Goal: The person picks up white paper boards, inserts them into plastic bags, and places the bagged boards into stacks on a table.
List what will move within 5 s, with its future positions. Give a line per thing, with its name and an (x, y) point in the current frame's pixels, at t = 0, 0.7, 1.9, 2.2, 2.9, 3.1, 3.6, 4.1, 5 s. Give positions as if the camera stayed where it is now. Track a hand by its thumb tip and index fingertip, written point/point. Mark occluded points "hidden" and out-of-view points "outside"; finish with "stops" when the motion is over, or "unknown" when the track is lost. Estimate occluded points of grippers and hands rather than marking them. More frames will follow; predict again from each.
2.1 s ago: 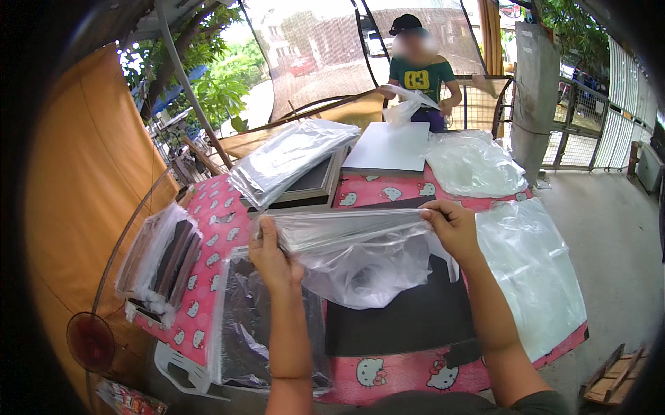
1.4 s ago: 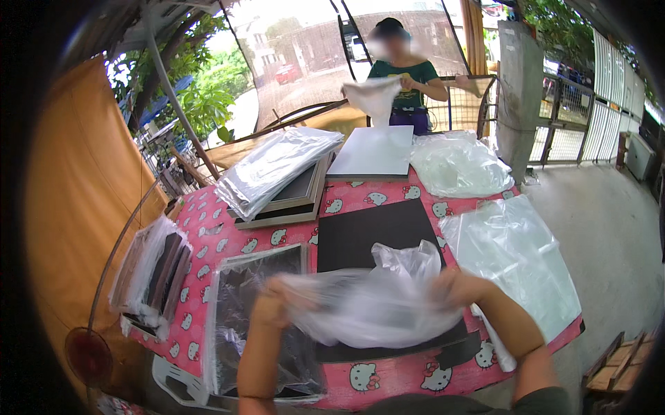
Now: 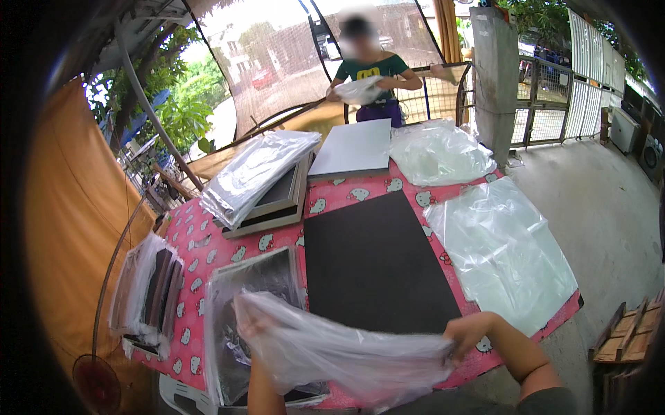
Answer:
black-and-white paper board: (376, 270) (376, 270) (373, 288) (376, 313) (326, 150) (326, 150) (380, 292) (382, 294) (257, 330)
clear plastic bag: (348, 351) (348, 338) (391, 351) (396, 383) (326, 146) (327, 150) (374, 263) (377, 278) (256, 331)
left hand: (244, 317)/(259, 300) (258, 339)/(276, 327) (312, 363)/(308, 360) (301, 382)/(303, 374) (275, 215)/(275, 214) (271, 208)/(270, 204) (311, 312)/(301, 295) (301, 341)/(292, 327) (207, 406)/(207, 402)
right hand: (467, 304)/(458, 308) (458, 325)/(444, 318) (467, 327)/(467, 323) (479, 346)/(475, 335) (419, 164)/(422, 164) (409, 157)/(411, 157) (449, 273)/(449, 265) (468, 318)/(466, 301) (347, 389)/(336, 385)

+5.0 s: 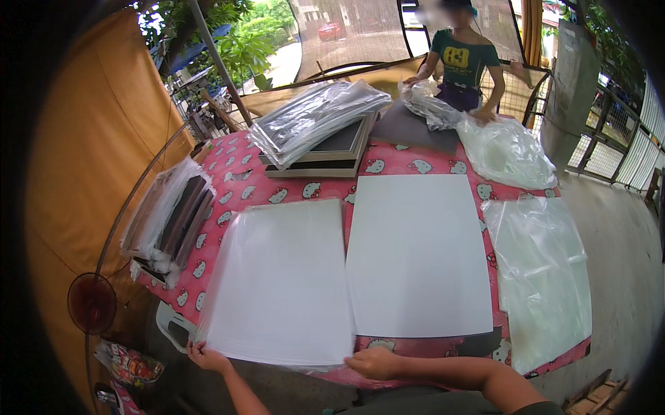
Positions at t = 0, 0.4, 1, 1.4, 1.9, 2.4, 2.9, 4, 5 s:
clear plastic bag: (537, 275) (537, 275) (499, 295) (454, 263) (449, 271) (447, 274) (458, 291) (394, 333) (416, 352)
left hand: (203, 349)/(205, 344) (210, 342)/(200, 338) (460, 317)/(472, 278) (423, 244)/(426, 238) (414, 219)/(419, 217) (392, 215)/(397, 214) (417, 280)/(420, 273) (291, 273)/(311, 270) (337, 325)/(339, 328)
right hand: (358, 367)/(349, 360) (371, 363)/(362, 351) (470, 307)/(476, 304) (489, 234)/(487, 231) (486, 228)/(485, 235) (523, 219)/(520, 217) (499, 260)/(491, 256) (475, 348)/(473, 344) (495, 334)/(498, 321)

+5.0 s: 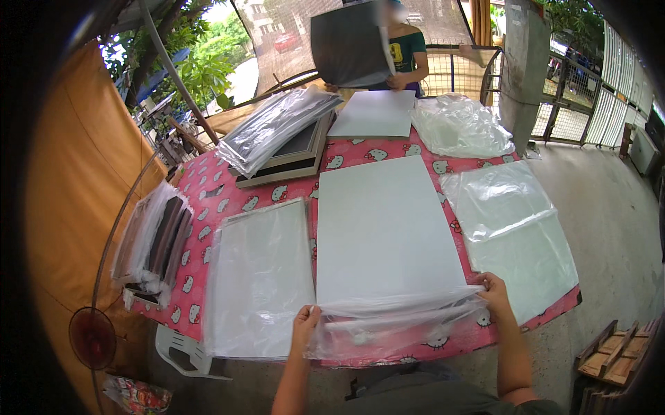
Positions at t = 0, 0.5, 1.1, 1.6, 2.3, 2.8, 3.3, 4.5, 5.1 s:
black-and-white paper board: (387, 237) (389, 246) (368, 240) (333, 122) (384, 251) (386, 249) (381, 247) (325, 259) (268, 284)
clear plastic bag: (397, 324) (397, 315) (368, 283) (329, 107) (382, 213) (384, 242) (380, 241) (325, 259) (268, 284)
left hand: (316, 307)/(318, 310) (322, 311)/(317, 312) (203, 244)/(214, 229) (276, 175)/(274, 170) (328, 310)/(305, 274) (304, 343)/(298, 331) (302, 314)/(289, 308) (246, 335)/(234, 333) (214, 342)/(201, 351)
right hand: (472, 295)/(473, 282) (471, 293)/(471, 281) (527, 172)/(520, 165) (434, 143)/(433, 141) (450, 292)/(463, 250) (473, 329)/(470, 314) (459, 297)/(467, 275) (408, 343)/(410, 330) (433, 316)/(437, 310)

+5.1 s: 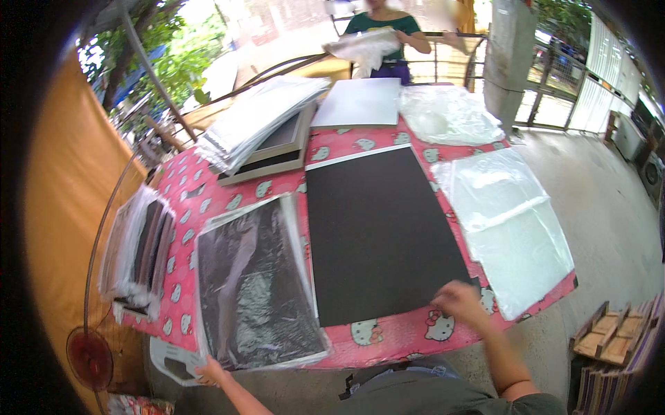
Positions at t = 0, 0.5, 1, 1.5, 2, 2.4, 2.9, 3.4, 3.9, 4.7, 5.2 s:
clear plastic bag: (506, 223) (512, 224) (433, 214) (422, 205) (329, 246) (306, 258) (382, 245) (414, 252) (359, 280) (413, 291) (429, 308)
clear plastic bag: hidden hidden hidden hidden (529, 232) (497, 196) (502, 194) stops
left hand: (208, 353)/(197, 363) (390, 242)/(380, 219) (410, 192)/(412, 174) (389, 189)/(378, 160) (215, 243)/(216, 235) (308, 204)/(312, 202) (356, 192)/(361, 183) (378, 231)/(383, 230) (264, 242)/(290, 224) (316, 307)/(321, 301) (315, 309)/(326, 297)
right hand: (438, 310)/(440, 304) (560, 239)/(557, 244) (457, 215)/(457, 205) (471, 182)/(471, 173) (595, 234)/(595, 235) (523, 259)/(521, 243) (431, 200)/(430, 199) (478, 164)/(472, 172) (471, 302)/(455, 304) (488, 263)/(475, 248) (487, 288)/(482, 278)

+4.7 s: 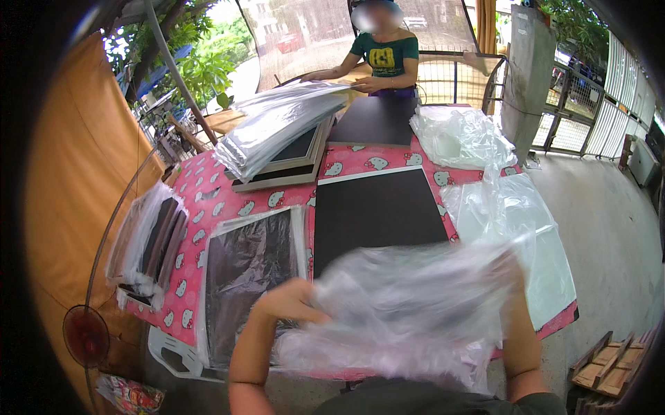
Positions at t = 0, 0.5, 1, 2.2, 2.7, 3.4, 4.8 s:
black-and-white paper board: (379, 230) (379, 230) (379, 230) (359, 129) (368, 179) (340, 293) (290, 307)
clear plastic bag: (405, 311) (420, 331) (393, 331) (359, 119) (368, 174) (339, 289) (290, 307)
left hand: (311, 317)/(316, 312) (308, 319)/(321, 309) (317, 327)/(318, 327) (282, 172)/(288, 168) (292, 196)/(292, 188) (297, 366)/(280, 347) (235, 351)/(234, 347)
right hand: (479, 291)/(468, 275) (478, 314)/(475, 304) (475, 309)/(477, 299) (465, 149)/(469, 160) (460, 167)/(461, 168) (462, 348)/(470, 328) (380, 353)/(382, 334)

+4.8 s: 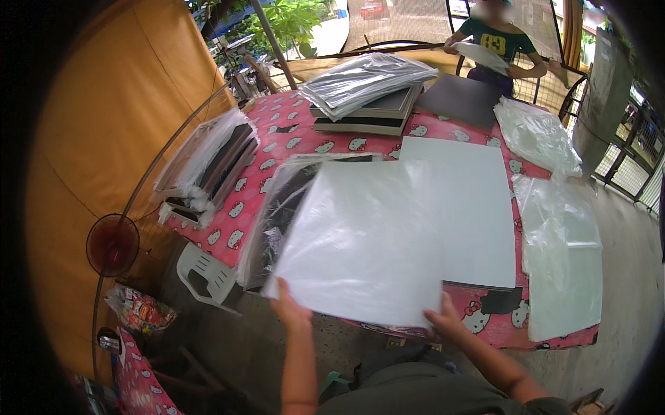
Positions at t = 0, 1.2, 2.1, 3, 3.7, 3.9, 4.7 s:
black-and-white paper board: (359, 241) (327, 213) stops
clear plastic bag: (359, 241) (327, 213) stops
clear plastic bag: (551, 218) (495, 256) (474, 219) (486, 207) (430, 236) (479, 270) (428, 269)
left hand: (282, 277)/(281, 273) (469, 216)/(469, 213) (416, 148)/(415, 144) (444, 180)/(442, 185) (366, 195)/(392, 172) (388, 264)/(402, 257) (341, 215)/(371, 208)
right hand: (426, 311)/(432, 293) (542, 206)/(544, 216) (535, 192)/(537, 194) (566, 175)/(565, 170) (512, 276)/(501, 260) (552, 243)/(542, 236) (504, 300)/(499, 291)

